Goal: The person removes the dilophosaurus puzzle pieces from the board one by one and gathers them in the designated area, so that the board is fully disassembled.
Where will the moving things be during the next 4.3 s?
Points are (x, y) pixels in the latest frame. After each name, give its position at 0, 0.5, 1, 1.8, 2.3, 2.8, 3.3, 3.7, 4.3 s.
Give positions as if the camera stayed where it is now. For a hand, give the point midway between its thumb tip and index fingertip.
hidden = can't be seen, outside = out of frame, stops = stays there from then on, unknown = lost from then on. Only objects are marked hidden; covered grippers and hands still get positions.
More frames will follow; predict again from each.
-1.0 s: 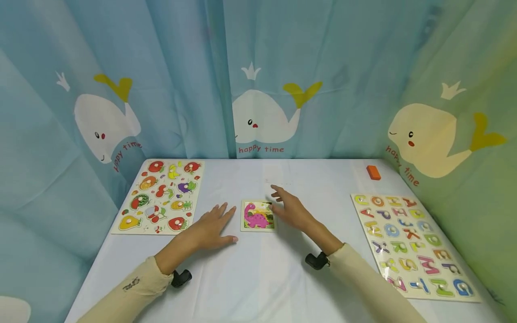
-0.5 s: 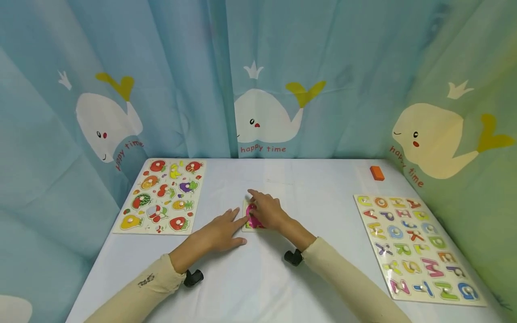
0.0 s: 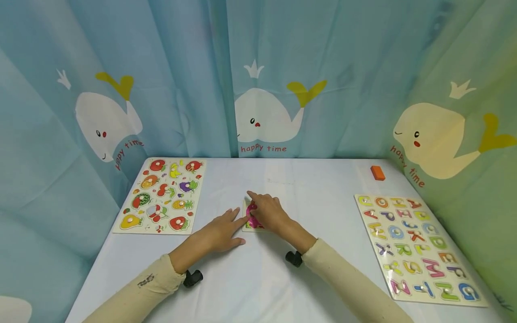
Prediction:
pink dinosaur head puzzle piece: hidden hidden hidden (251, 203) (265, 191) (300, 202) stops
right hand: (259, 203) (257, 204) (255, 203) (257, 205) (276, 189) (310, 198) (308, 197) (300, 194) (270, 204)

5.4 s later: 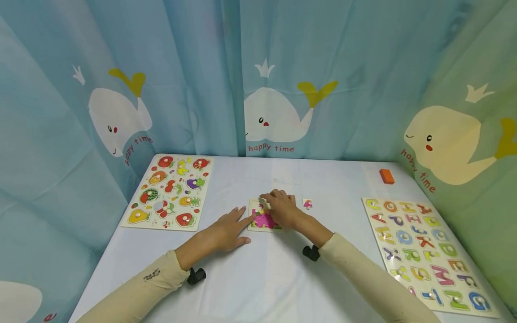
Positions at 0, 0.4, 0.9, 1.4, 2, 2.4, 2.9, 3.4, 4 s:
mostly white puzzle piece with pink tab: (265, 205) (266, 205) (266, 205) (267, 203) (274, 196) (318, 195) (326, 204) stops
right hand: (272, 205) (273, 207) (273, 207) (274, 204) (288, 195) (330, 194) (339, 202) (325, 197) (283, 207)

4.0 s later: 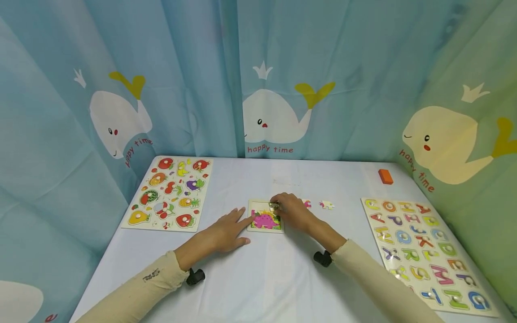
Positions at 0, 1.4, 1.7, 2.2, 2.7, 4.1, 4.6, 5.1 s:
green and white corner puzzle piece: (275, 206) (321, 190) (342, 201) (347, 205) hidden (348, 207) stops
right hand: (282, 207) (331, 187) (354, 197) (357, 203) (338, 195) (266, 216) (267, 213) (269, 210)

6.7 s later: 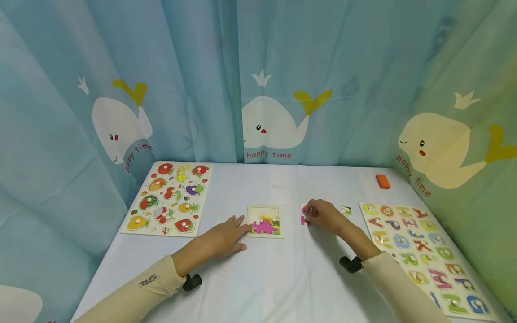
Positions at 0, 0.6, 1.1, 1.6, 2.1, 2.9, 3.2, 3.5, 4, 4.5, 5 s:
pink and orange puzzle piece: (265, 222) (265, 222) (265, 219) (266, 217) (267, 217) (313, 206) (331, 217) (328, 222) stops
right hand: (315, 216) (274, 219) (271, 221) (271, 221) (272, 220) (326, 203) (343, 215) (339, 219) (331, 215) (288, 219) (284, 221)

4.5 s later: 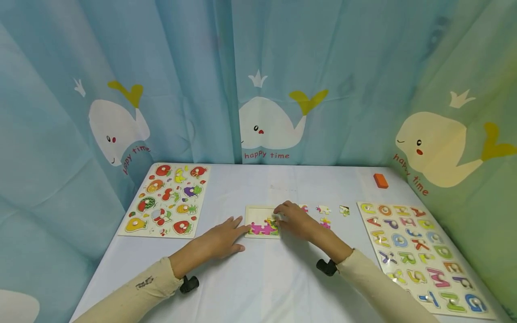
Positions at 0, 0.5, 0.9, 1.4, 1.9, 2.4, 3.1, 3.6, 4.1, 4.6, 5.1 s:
yellow, green and pink puzzle piece: (272, 222) (272, 221) (272, 220) (323, 209) (344, 224) stops
pink and green corner puzzle piece: (254, 229) (254, 229) (254, 229) (254, 229) (254, 229) (254, 229) (255, 229) (254, 228) (255, 227) (260, 222) (306, 224)
right hand: (286, 219) (282, 221) (284, 219) (332, 208) (357, 224) (350, 220) (263, 226) (261, 227) (261, 229) (272, 218) (314, 222)

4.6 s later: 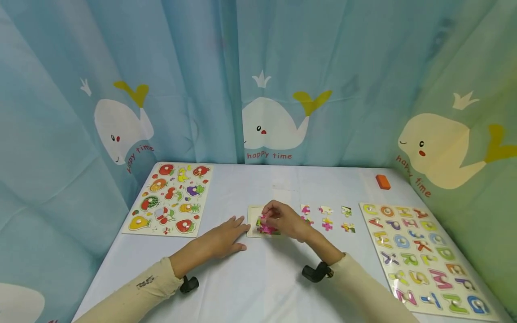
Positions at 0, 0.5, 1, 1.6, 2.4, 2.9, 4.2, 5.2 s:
pink and green corner puzzle piece: (263, 222) (308, 224) (308, 237) (308, 237) (308, 236) (308, 236) (308, 236) hidden
pink dinosaur belly puzzle piece: (266, 231) (266, 231) (266, 231) (266, 231) (265, 228) (266, 228) (330, 237) (331, 239)
right hand: (274, 218) (316, 223) (317, 232) (288, 225) (276, 229) (276, 229) (341, 237) (293, 219)

